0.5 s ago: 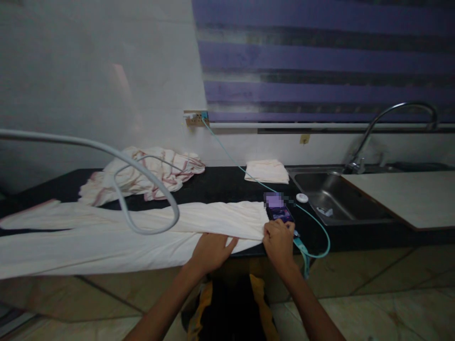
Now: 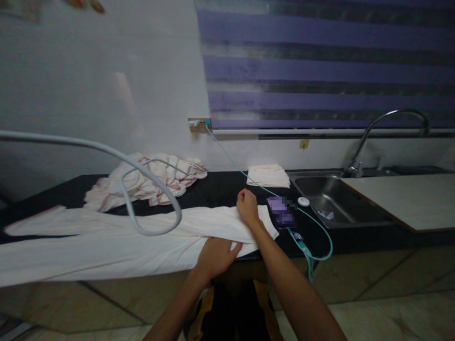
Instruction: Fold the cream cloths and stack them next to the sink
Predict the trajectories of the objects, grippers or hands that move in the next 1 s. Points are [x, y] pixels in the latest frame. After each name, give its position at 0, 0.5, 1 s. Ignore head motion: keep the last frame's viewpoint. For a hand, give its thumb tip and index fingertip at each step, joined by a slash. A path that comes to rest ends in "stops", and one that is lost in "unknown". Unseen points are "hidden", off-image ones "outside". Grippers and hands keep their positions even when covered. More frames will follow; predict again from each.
long cream cloth with pink hems: [139, 242] [146, 241] [150, 241]
left hand: [241, 242]/[239, 235] [191, 217]/[199, 209] [165, 238]/[170, 224]

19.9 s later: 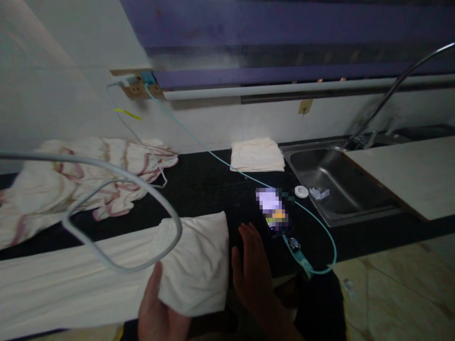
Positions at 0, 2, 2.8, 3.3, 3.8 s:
long cream cloth with pink hems: [117, 278] [99, 281] [116, 273] [114, 276] [128, 277]
right hand: [239, 251]/[239, 229] [230, 253]/[231, 234] [222, 256]/[231, 229] [225, 259]/[228, 232] [268, 229]/[240, 214]

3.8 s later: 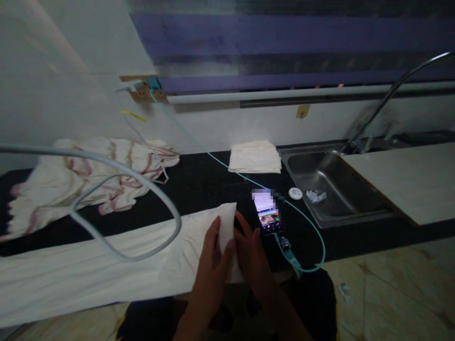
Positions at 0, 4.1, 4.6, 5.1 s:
long cream cloth with pink hems: [128, 263] [133, 264] [160, 255] [166, 256]
left hand: [230, 240]/[219, 219] [132, 254]/[143, 242] [189, 244]/[177, 229] [186, 247]/[170, 230]
right hand: [257, 227]/[234, 213] [181, 251]/[187, 226] [215, 243]/[214, 222] [219, 243]/[217, 222]

